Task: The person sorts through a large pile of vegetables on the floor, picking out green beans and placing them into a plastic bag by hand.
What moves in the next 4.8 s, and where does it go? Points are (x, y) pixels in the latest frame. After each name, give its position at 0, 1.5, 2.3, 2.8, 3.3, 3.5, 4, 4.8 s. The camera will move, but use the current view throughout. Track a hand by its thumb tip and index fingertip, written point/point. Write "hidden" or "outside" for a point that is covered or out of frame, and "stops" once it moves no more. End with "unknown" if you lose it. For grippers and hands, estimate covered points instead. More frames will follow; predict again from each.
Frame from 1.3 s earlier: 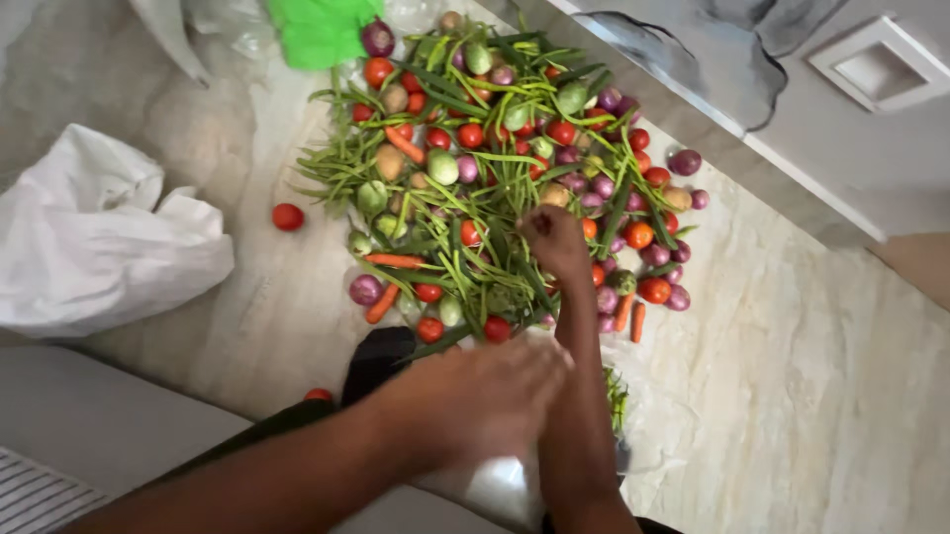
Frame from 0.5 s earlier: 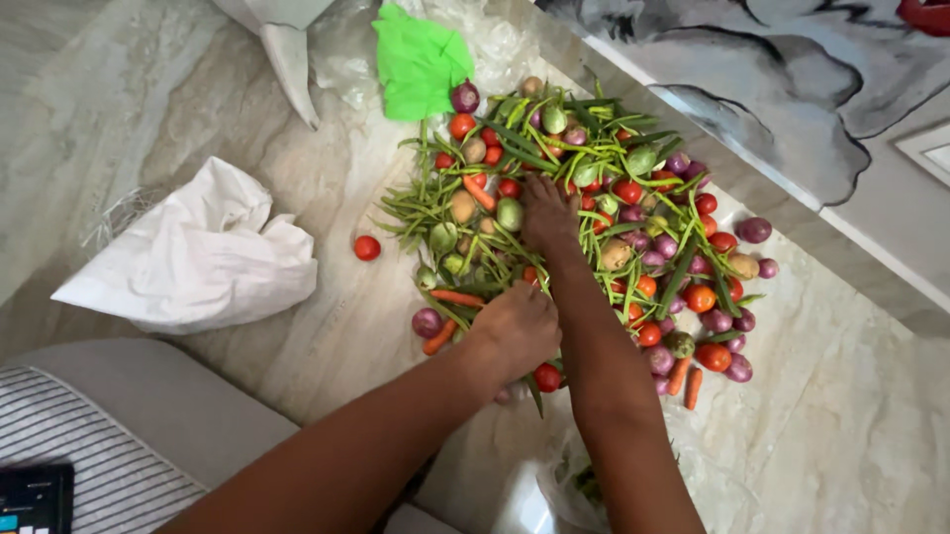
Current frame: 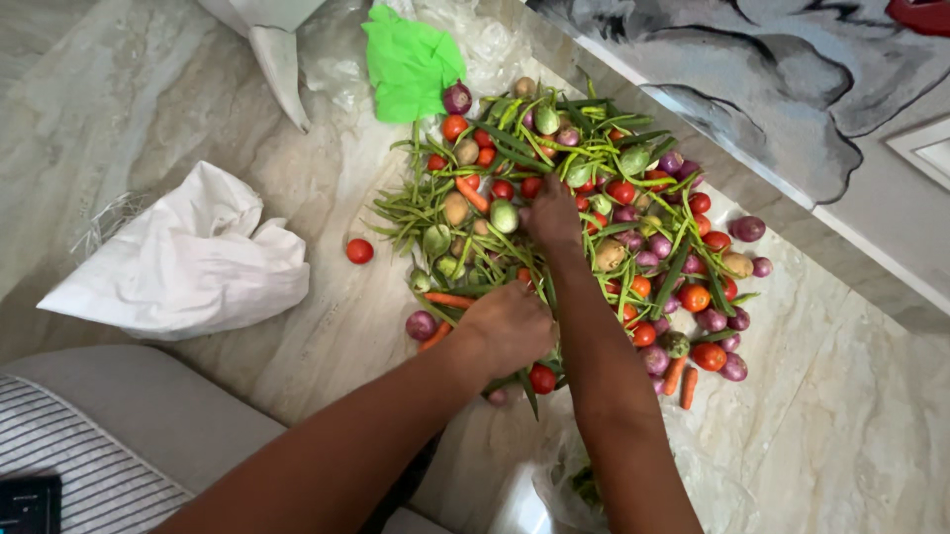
left hand: (520, 347)/(517, 344) (567, 301)/(575, 295) (528, 298)/(550, 272) (538, 337)/(558, 310) (535, 310)/(539, 288) (552, 309)/(560, 292) (543, 312)/(548, 306) (542, 313)/(546, 301)
right hand: (523, 213)/(544, 190) (663, 455)/(670, 448) (657, 435)/(658, 426) (660, 396)/(663, 392) (775, 319)/(775, 310) (743, 300)/(744, 289) (705, 291)/(710, 269) (724, 305)/(724, 295)

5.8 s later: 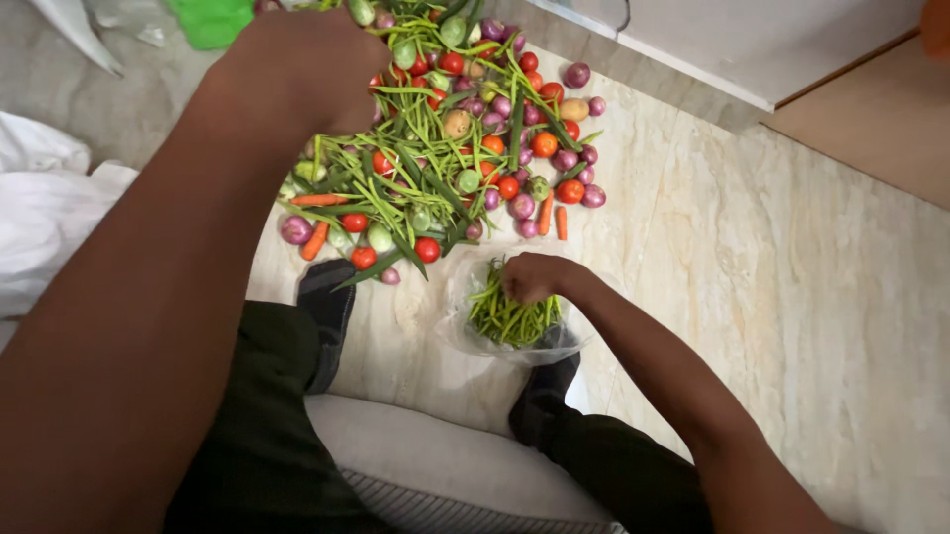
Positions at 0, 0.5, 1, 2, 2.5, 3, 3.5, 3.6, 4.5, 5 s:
slender green bean: hidden hidden hidden hidden hidden (542, 95) (536, 263) (540, 294) hidden hidden
left hand: (354, 110)/(352, 85) (317, 116)/(326, 88) (366, 112)/(372, 97) (286, 119)/(296, 113) (282, 123)/(292, 119) (331, 117)/(348, 100) (321, 121)/(326, 99) (316, 115)/(319, 84) (388, 173)/(391, 148) (473, 280)/(448, 261)
right hand: (522, 299)/(514, 299) (511, 299)/(512, 292) (504, 223)/(502, 214) (501, 134)/(502, 112) (504, 124)/(506, 90) (553, 93)/(546, 76) (536, 235)/(521, 230) (541, 273)/(525, 270) (538, 273)/(531, 270) (566, 295)/(566, 257)

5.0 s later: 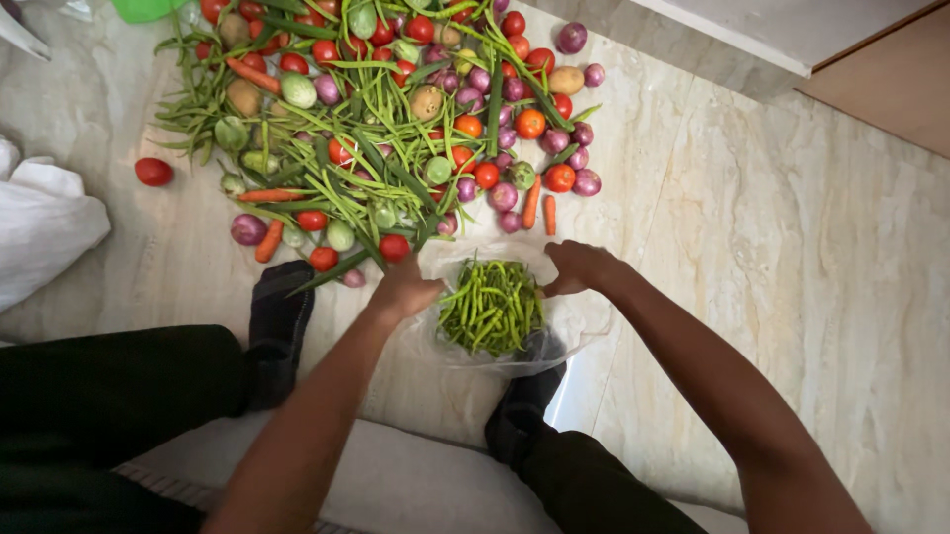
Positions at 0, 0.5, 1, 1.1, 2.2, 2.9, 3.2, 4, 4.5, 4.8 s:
left hand: (443, 283)/(419, 260) (415, 274)/(423, 286) (443, 301)/(425, 298) (434, 311)/(419, 300) (413, 308)/(418, 312) (463, 304)/(437, 258) (489, 286)/(486, 282) (421, 227)/(426, 236) (430, 277)/(416, 270) (432, 274)/(441, 278)
right hand: (546, 297)/(548, 253) (551, 258)/(541, 256) (560, 250)/(555, 268) (560, 257)/(559, 273) (577, 258)/(560, 250) (564, 275)/(562, 242) (526, 299)/(532, 290) (566, 356)/(561, 350) (570, 306)/(590, 303) (577, 285)/(582, 272)

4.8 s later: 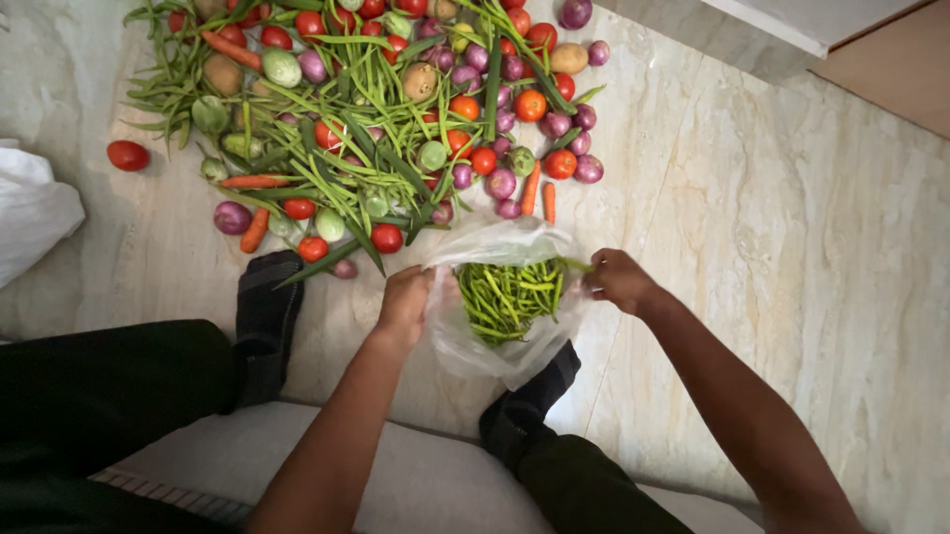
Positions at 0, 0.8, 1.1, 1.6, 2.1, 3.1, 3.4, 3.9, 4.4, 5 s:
clear plastic bag of green beans: (506, 298) (510, 285) (513, 292) (510, 299) (518, 293) (510, 294) (512, 293) (523, 283) (511, 293) (510, 289)
left hand: (435, 269)/(444, 274) (437, 264)/(444, 284) (437, 275)/(443, 285) (424, 272)/(423, 283) (438, 263)/(417, 279) (431, 318)/(438, 309) (419, 299)/(444, 300) (481, 296)/(451, 245) (470, 269)/(483, 256) (444, 285)/(472, 229)
right hand: (585, 283)/(591, 270) (582, 260)/(586, 270) (595, 233)/(602, 246) (586, 248)/(589, 260) (581, 266)/(587, 217) (582, 216)/(568, 225) (604, 219)/(589, 234) (600, 219)/(587, 223) (541, 327)/(531, 311) (545, 328)/(549, 304)

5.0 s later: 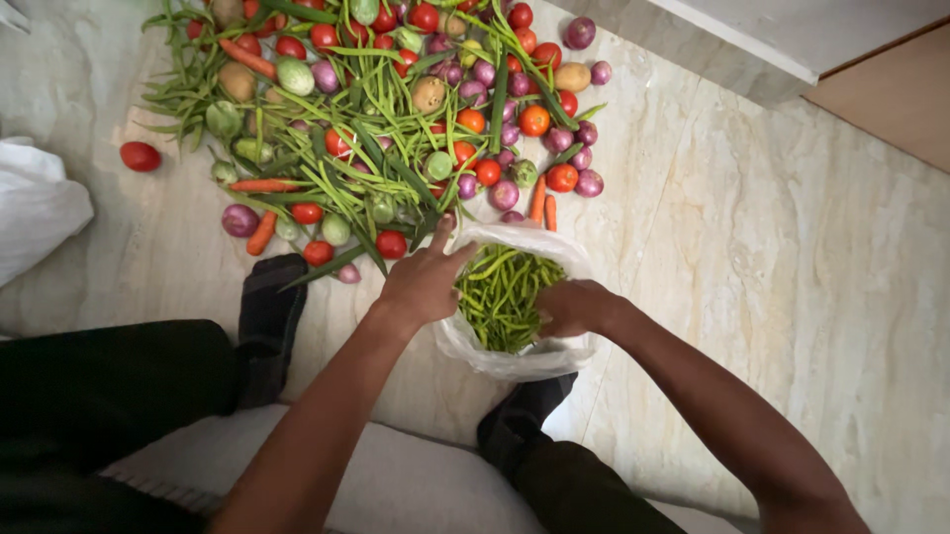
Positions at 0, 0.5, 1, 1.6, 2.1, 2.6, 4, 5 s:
slender green bean: hidden hidden hidden hidden (521, 46) (509, 103) hidden hidden
left hand: (446, 297)/(474, 242) (351, 305)/(429, 221) (360, 270)/(432, 169) (367, 280)/(395, 195) (362, 272)/(382, 203) (379, 260)/(385, 218) (374, 251)/(382, 224) (373, 244)/(380, 198)
right hand: (542, 340)/(546, 317) (518, 311)/(510, 282) (474, 136)/(473, 110) (501, 92)/(506, 56) (528, 52)/(528, 20) (519, 81)/(513, 61) (500, 204)/(492, 209) (469, 123)/(456, 94)

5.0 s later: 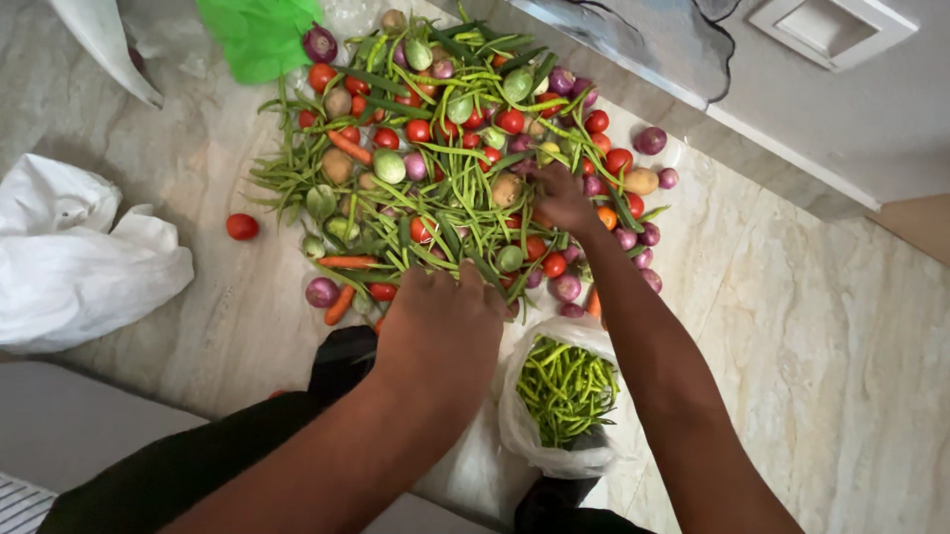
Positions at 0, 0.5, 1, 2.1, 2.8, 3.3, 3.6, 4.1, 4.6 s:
slender green bean: hidden hidden hidden hidden hidden (570, 157) (556, 269) (559, 378) hidden
left hand: (473, 331)/(481, 288) (488, 332)/(496, 298) (493, 330)/(496, 304) (476, 338)/(483, 302) (472, 325)/(483, 284) (488, 330)/(494, 300) (494, 328)/(498, 303) (508, 326)/(511, 297) (503, 339)/(508, 310)
right hand: (536, 198)/(526, 171) (566, 229)/(549, 221) (570, 385)/(567, 380) (544, 181)/(543, 167) (549, 181)/(550, 146) (609, 185)/(591, 149) (617, 275)/(579, 258) (575, 380)/(580, 375) (564, 278)/(561, 280)

